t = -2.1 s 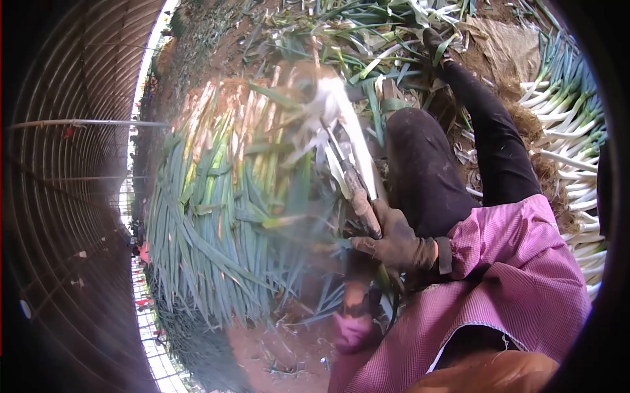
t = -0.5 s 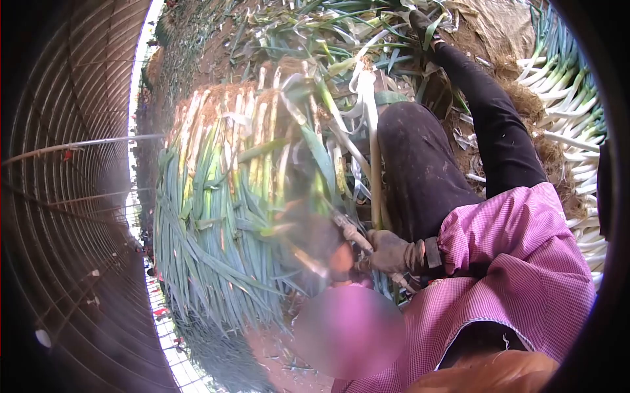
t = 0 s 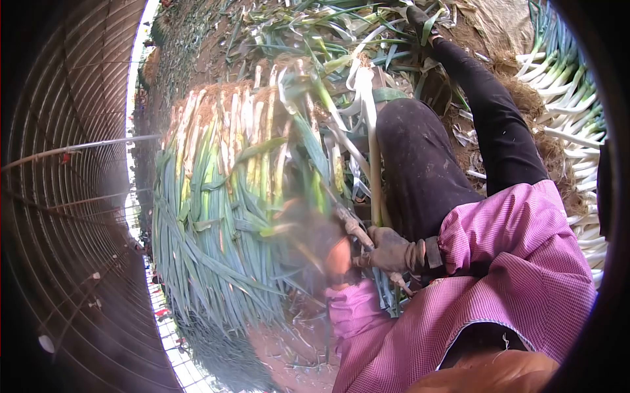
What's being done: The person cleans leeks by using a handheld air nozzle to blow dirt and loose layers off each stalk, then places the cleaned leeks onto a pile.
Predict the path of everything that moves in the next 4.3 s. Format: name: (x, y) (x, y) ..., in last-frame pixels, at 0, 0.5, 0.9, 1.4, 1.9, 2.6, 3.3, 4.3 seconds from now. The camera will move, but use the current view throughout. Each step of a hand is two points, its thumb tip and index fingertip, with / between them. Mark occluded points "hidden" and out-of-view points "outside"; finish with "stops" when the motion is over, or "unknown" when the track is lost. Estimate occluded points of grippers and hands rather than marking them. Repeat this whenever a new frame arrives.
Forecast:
handheld air nozzle: (354, 229) (353, 216) (346, 212) (339, 215) (349, 222) (333, 220) (345, 208) (355, 195)
thin leek: hidden (322, 185) (328, 197) (330, 215) (327, 208) (315, 238) (331, 200) (359, 152)
left hand: (344, 220)/(334, 219) (353, 224)/(343, 214) (362, 266)/(355, 258) (365, 280)/(359, 272) (350, 239)/(342, 229) (355, 282)/(364, 278) (371, 255)/(369, 250) (303, 196)/(286, 191)
right hand: (356, 262)/(364, 246) (352, 249)/(361, 239) (342, 244)/(352, 233) (340, 248)/(351, 242) (352, 254)/(358, 247) (336, 254)/(339, 237) (344, 235)/(350, 229) (348, 234)/(353, 207)

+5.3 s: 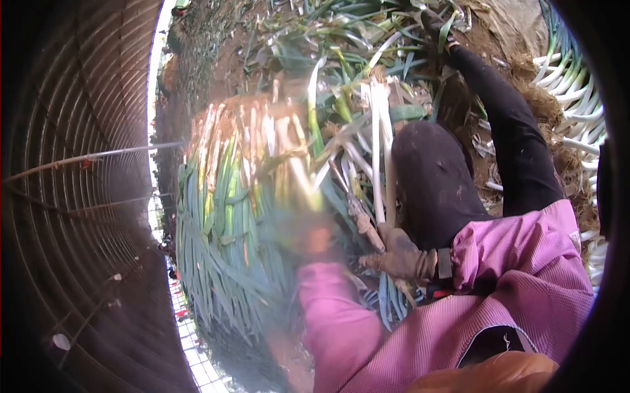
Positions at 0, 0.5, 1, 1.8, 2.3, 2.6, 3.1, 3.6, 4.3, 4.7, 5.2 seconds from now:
handheld air nozzle: (366, 226) (370, 271) (376, 259) (369, 250) (384, 249) (378, 240) (364, 226) (347, 190) (370, 234) (384, 242) (382, 263)
medium leek with roots: (298, 172) (349, 187) (349, 187) (339, 180) (356, 189) (358, 198) (349, 185) (344, 175) (343, 190) (360, 180) (346, 189)
left hand: (322, 215)/(311, 214) (345, 249)/(334, 250) (325, 293)/(320, 292) (342, 215)/(341, 215) (360, 230)/(351, 227) (375, 245)/(364, 241) (366, 234)/(357, 230) (361, 226)/(352, 223) (367, 244)/(361, 239) (375, 235)/(369, 231) (365, 242)/(362, 237)
right hand: (365, 262)/(373, 238) (373, 302)/(384, 293) (374, 296)/(388, 284) (373, 284)/(377, 274) (376, 283)/(384, 268) (370, 275)/(382, 260) (352, 244)/(366, 243) (339, 218)/(335, 218) (365, 267)/(373, 261) (375, 280)/(386, 270) (378, 300)/(388, 293)

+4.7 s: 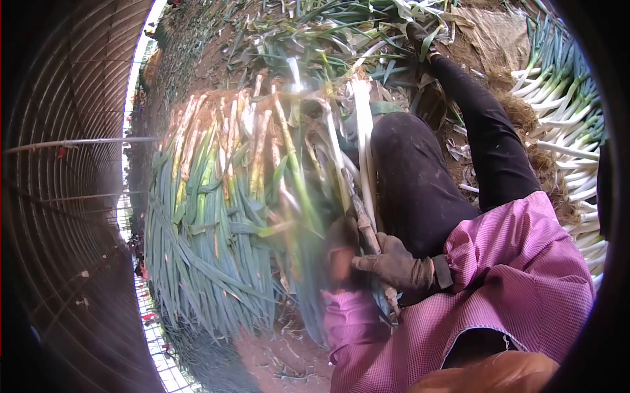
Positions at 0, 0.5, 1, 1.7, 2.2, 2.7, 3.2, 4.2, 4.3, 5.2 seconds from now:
handheld air nozzle: (364, 224) (361, 247) (366, 261) (351, 241) (321, 208) (319, 220) (321, 216) (323, 216) (325, 214) (306, 191)
medium leek with roots: (340, 165) (326, 169) (330, 172) (326, 170) (342, 167) stops
slender pale green leek: (291, 156) (291, 156) (291, 156) (291, 156) (291, 156) (283, 159) (292, 157) (312, 195) stops
left hand: (351, 227)/(345, 223) (342, 231)/(338, 226) (344, 234)/(337, 225) (349, 244)/(345, 239) (327, 236)/(322, 236) (295, 207)/(287, 211) (305, 199)/(298, 199) (347, 264)/(334, 258) (348, 262)/(336, 259) (345, 270)/(339, 263)
right hand: (356, 262)/(366, 255) (359, 285)/(368, 280) (374, 299)/(379, 304) (348, 270)/(360, 265) (319, 234)/(327, 236) (317, 245)/(330, 245) (317, 238)/(325, 235) (322, 245)/(335, 243) (322, 242)/(337, 241) (301, 217)/(303, 210)

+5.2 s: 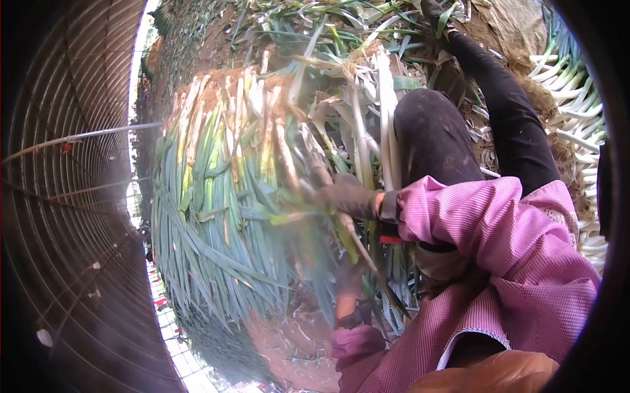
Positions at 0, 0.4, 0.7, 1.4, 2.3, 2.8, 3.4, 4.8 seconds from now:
handheld air nozzle: (322, 173) (368, 254) (385, 232) (359, 210) (361, 232) (363, 241) (360, 224) (343, 207)
slender pale green leek: (326, 182) (321, 196) (346, 187) (390, 159) stops
thick leek with roots: (286, 154) (286, 154) (286, 154) (286, 154) (319, 163) (320, 160) (326, 162) (319, 171)
left hand: (364, 258)/(357, 250) (341, 246)/(356, 246) (378, 251)/(376, 245) (325, 223)/(320, 225) (331, 223)/(327, 224) (342, 226)/(337, 226) (343, 233)/(337, 234) (338, 234)/(333, 233)
right hand: (317, 202)/(319, 193) (376, 289)/(382, 279) (385, 277)/(388, 253) (348, 250)/(361, 243) (363, 270)/(375, 263) (365, 276)/(378, 261) (359, 262)/(369, 246) (340, 235)/(348, 232)

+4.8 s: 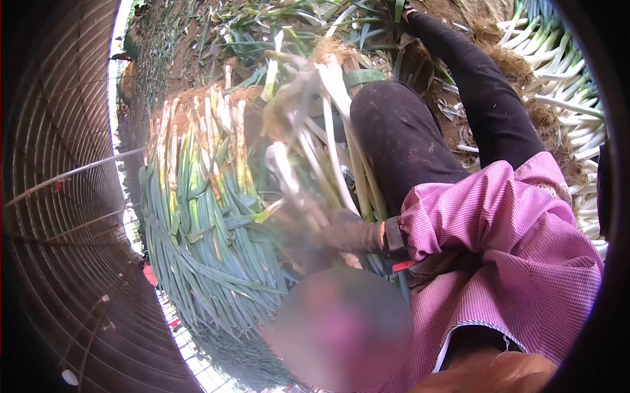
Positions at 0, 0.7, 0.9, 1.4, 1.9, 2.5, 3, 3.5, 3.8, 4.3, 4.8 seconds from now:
handheld air nozzle: (313, 213) (331, 209) (336, 211) (330, 205) (331, 214) (327, 211) (328, 224) (333, 221) (333, 224) (336, 226) (337, 226)
thick leek with roots: (288, 180) (316, 167) (348, 162) (321, 151) stops
curved leafy leek: hidden hidden hidden (241, 147) (241, 147) (269, 140) (283, 154) (281, 152) (281, 152) (289, 151) (291, 166)
brown-skinned leek: hidden hidden hidden (238, 155) (238, 155) (260, 148) (276, 159) (273, 157) (270, 155) (289, 165) (289, 165)
left hand: (318, 237)/(315, 235) (344, 238)/(336, 229) (361, 238)/(347, 227) (266, 230)/(247, 236) (261, 232)/(246, 235) (301, 228)/(284, 225) (323, 247)/(308, 244) (310, 216)/(303, 216) (300, 219)/(293, 226) (206, 164)/(217, 153) (303, 209)/(298, 210)
right hand: (313, 241)/(323, 236) (333, 250)/(342, 228) (335, 256)/(342, 230) (331, 240)/(337, 226) (332, 249)/(346, 230) (332, 250)/(344, 230) (331, 262)/(341, 250) (340, 256)/(349, 242) (341, 260)/(352, 246) (344, 258)/(352, 248) (346, 262)/(355, 254)

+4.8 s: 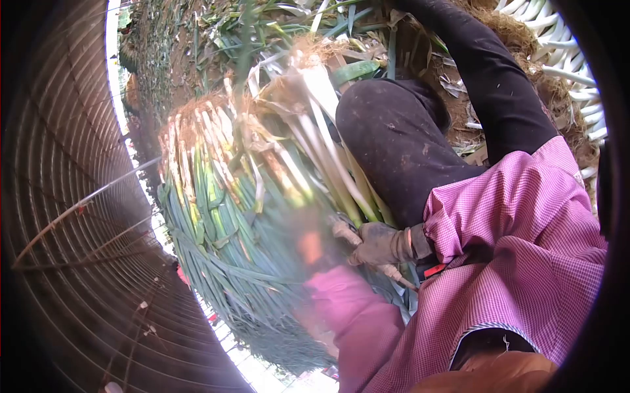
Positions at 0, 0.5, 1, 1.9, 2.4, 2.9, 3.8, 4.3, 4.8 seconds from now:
handheld air nozzle: (342, 229) (335, 217) (332, 211) (308, 186) (309, 192) (306, 191) (332, 245) (337, 244) (340, 240)
curved leafy leek: (294, 172) (295, 166) (308, 174) (303, 173) (299, 167) (298, 165) (300, 177) stops
left hand: (313, 210)/(309, 210) (324, 214)/(322, 211) (346, 239)/(345, 233) (331, 215)/(327, 209) (330, 229)/(326, 223) (330, 220)/(324, 214) (323, 240)/(314, 236) (316, 241)/(308, 234) (362, 277)/(353, 269)
right hand: (350, 264)/(362, 253) (340, 252)/(352, 234) (336, 251)/(351, 232) (313, 213)/(312, 200) (311, 219)/(320, 215) (309, 219)/(317, 219) (342, 274)/(349, 256) (348, 270)/(362, 259) (351, 268)/(363, 254)

